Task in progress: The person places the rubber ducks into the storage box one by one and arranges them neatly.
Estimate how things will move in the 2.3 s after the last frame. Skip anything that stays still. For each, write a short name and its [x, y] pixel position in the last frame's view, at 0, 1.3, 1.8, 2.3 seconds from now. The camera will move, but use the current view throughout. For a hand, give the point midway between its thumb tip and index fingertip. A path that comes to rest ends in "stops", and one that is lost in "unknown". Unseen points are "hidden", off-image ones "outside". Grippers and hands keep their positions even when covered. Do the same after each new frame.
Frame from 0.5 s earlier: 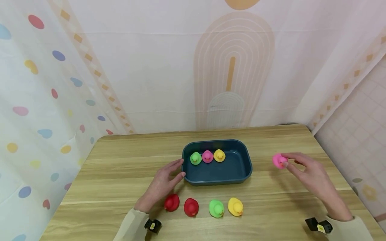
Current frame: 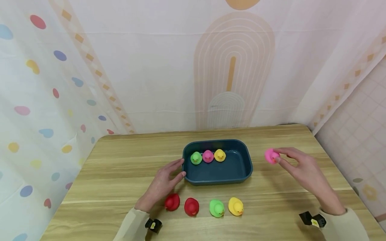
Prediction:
pink rubber duck: [272, 156] [243, 152] [238, 152] hidden
right hand: [264, 154] [236, 151] [230, 151] unknown

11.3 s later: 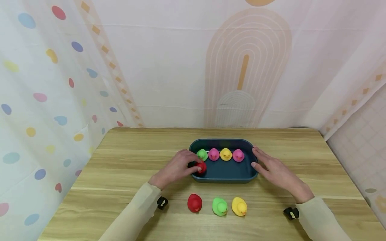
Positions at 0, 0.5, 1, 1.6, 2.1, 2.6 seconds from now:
left hand: [192, 167] [193, 169] [193, 168] [185, 159] [184, 161] unknown

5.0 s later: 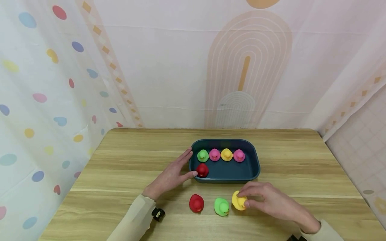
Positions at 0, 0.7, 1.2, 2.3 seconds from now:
yellow rubber duck: [239, 200] [234, 190] [228, 181] hidden
right hand: [230, 200] [227, 189] [221, 180] unknown

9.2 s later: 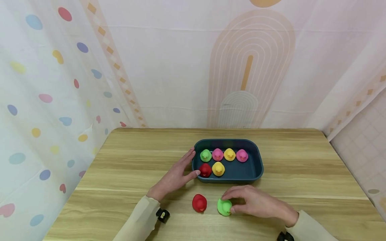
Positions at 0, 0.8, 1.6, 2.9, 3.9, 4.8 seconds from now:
green rubber duck: [224, 207] [224, 206] [223, 203] [225, 190] [229, 176] [230, 169]
right hand: [216, 205] [215, 206] [214, 204] [217, 188] [221, 173] [222, 165]

